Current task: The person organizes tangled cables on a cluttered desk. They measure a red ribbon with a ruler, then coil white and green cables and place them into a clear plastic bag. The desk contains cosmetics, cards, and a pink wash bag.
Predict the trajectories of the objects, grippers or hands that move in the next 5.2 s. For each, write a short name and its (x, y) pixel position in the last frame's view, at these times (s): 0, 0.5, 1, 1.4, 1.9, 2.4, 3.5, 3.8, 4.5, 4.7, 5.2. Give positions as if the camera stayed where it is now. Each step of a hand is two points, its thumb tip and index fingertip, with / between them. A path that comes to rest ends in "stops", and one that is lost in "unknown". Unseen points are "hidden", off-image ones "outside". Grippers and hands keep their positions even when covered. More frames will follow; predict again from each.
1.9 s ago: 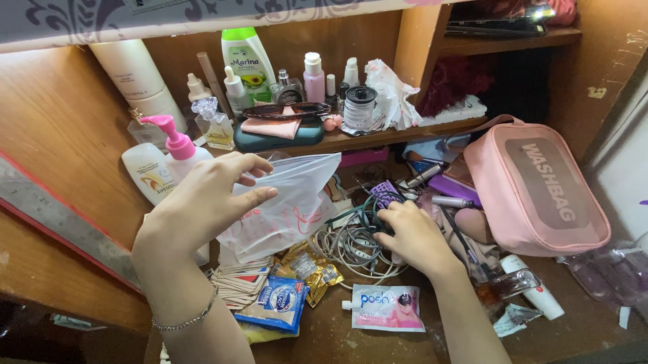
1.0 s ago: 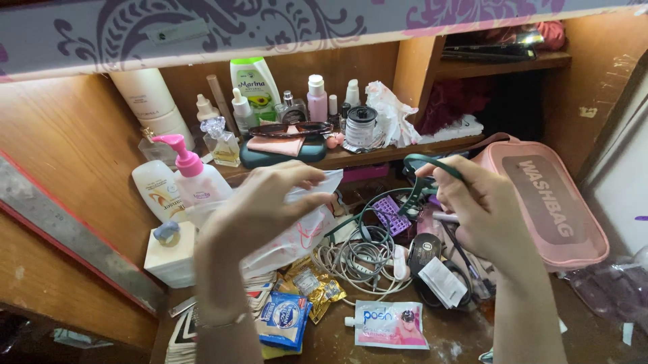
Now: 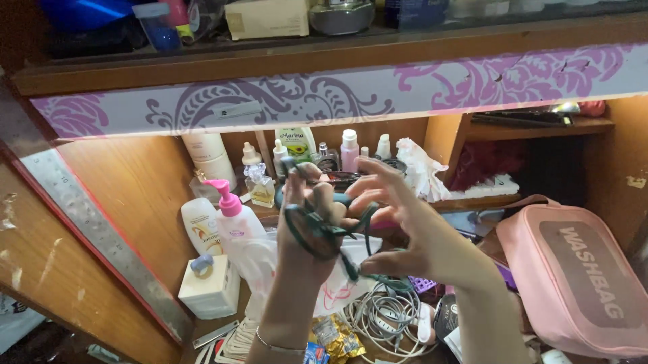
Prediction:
dark green flat cable: (324, 227) (370, 267) (381, 275) (388, 282) (459, 205) (365, 233) (357, 203) (357, 207) (355, 244) (352, 251) (359, 255)
left hand: (294, 173)/(317, 177) (103, 326)/(133, 360) outside (349, 323)/(310, 318) (236, 294)/(231, 297) (365, 233)/(358, 250) (351, 219)/(364, 231) (358, 236)/(343, 252) (344, 254)/(347, 261) stops
right hand: (357, 270)/(356, 161) (405, 256)/(399, 264) (369, 343)/(374, 346) (399, 285)/(408, 283) (480, 218)/(511, 232) (385, 240)/(373, 255) (355, 205)/(340, 164) (353, 205)/(336, 176) (362, 248)/(355, 260) (358, 251)/(371, 277) (358, 264)/(380, 283)

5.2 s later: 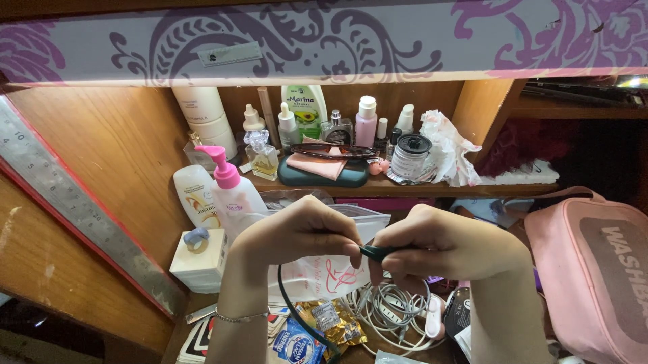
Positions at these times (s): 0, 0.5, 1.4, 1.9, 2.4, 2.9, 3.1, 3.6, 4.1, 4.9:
dark green flat cable: (377, 253) (403, 257) (424, 241) (421, 230) (424, 213) (418, 184) (412, 183) (385, 182) (377, 190) (380, 214)
left hand: (363, 249)/(365, 260) (367, 250)/(382, 261) (388, 245)/(402, 243) (382, 266)/(404, 250) (369, 247)/(379, 240) (389, 223)/(406, 229) (387, 210)/(388, 228) (384, 206)/(370, 237) (379, 231)/(381, 263) (380, 231)/(377, 246)
right hand: (376, 266)/(402, 291) (413, 276)/(400, 291) (442, 260)/(413, 276) (455, 261)/(387, 229) (447, 248)/(383, 190) (422, 208)/(383, 162) (416, 207)/(383, 153) (393, 208)/(361, 165) (383, 216)/(349, 185) (378, 236)/(391, 246)

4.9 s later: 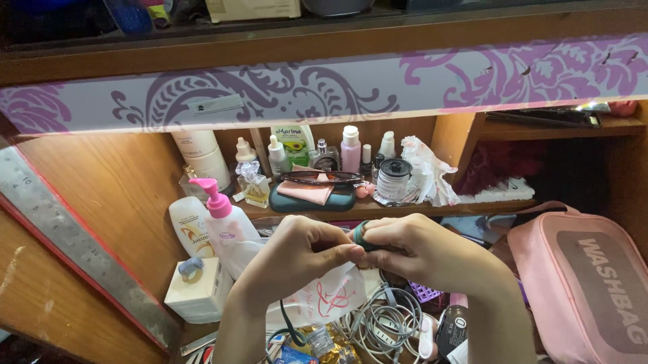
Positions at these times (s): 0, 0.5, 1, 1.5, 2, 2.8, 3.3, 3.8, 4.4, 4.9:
dark green flat cable: (362, 237) (372, 251) (388, 263) (403, 282) (437, 284) (406, 203) (375, 205) (359, 236) (380, 275) (406, 300)
left hand: (362, 253)/(362, 267) (356, 250)/(351, 252) (357, 273)/(369, 261) (355, 299)/(374, 302) (371, 315)/(387, 323) (376, 281)/(389, 299) (372, 280)/(383, 303) (352, 278)/(365, 307) (364, 284)/(357, 279) (375, 312)/(379, 315)
right hand: (360, 258)/(374, 267) (363, 264)/(379, 281) (400, 260)/(419, 283) (427, 279)/(440, 307) (471, 280)/(473, 311) (399, 235)/(372, 194) (377, 236)/(346, 207) (360, 273)/(358, 277) (376, 292)/(410, 299) (414, 315)/(406, 324)

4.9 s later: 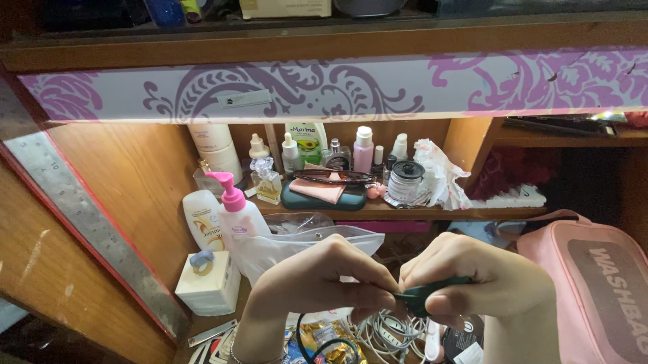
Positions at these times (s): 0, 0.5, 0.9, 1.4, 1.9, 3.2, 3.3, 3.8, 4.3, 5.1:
dark green flat cable: (425, 296) (456, 272) (481, 301) (499, 271) (508, 247) (496, 164) (483, 163) (399, 194) (392, 230) (420, 252)
left hand: (394, 307)/(396, 310) (410, 285)/(406, 311) (402, 337)/(434, 339) (423, 313)/(436, 315) (412, 296)/(430, 311) (374, 229)/(379, 245) (365, 224)/(375, 251) (357, 220)/(366, 245) (372, 224)/(371, 237) (380, 252)/(388, 264)
right hand: (439, 308)/(424, 320) (485, 267)/(429, 276) (530, 297)/(516, 322) (554, 255)/(530, 301) (578, 257)/(541, 298) (471, 195)/(476, 127) (456, 192)/(455, 129) (402, 220)/(369, 190) (387, 245)/(418, 252) (435, 259)/(424, 283)

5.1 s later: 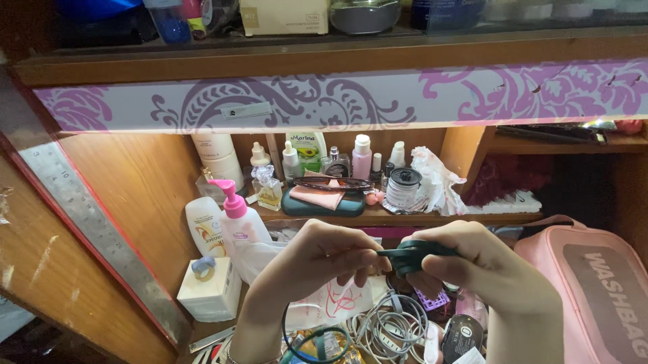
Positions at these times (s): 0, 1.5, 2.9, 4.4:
dark green flat cable: (415, 256) (478, 179) (369, 234) (450, 281)
left hand: (377, 256)/(385, 268) (380, 250)/(392, 262) (334, 237)/(345, 253) (375, 304)/(393, 310)
right hand: (428, 262)/(419, 286) (480, 209)/(456, 147) (371, 256)/(357, 256) (480, 280)/(467, 302)

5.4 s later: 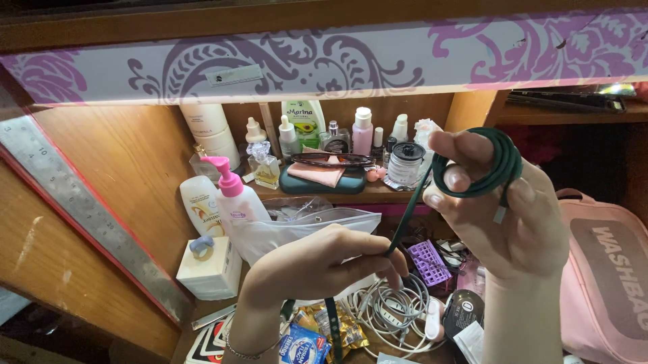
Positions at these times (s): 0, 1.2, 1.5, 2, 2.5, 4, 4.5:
dark green flat cable: (478, 166) (450, 161) (465, 151) (403, 156) (390, 182) (415, 183) (405, 187)
left hand: (390, 263)/(405, 275) (373, 249)/(381, 257) (366, 254)/(371, 263) (342, 218)/(351, 250) (332, 206)/(338, 237) (392, 217)/(382, 160) (391, 228)/(380, 194)
right hand: (516, 187)/(463, 138) (431, 202)/(418, 139) (443, 189)/(433, 129) (397, 186)/(375, 147) (380, 206)/(372, 190) (422, 219)/(410, 226) (399, 234)/(372, 174)

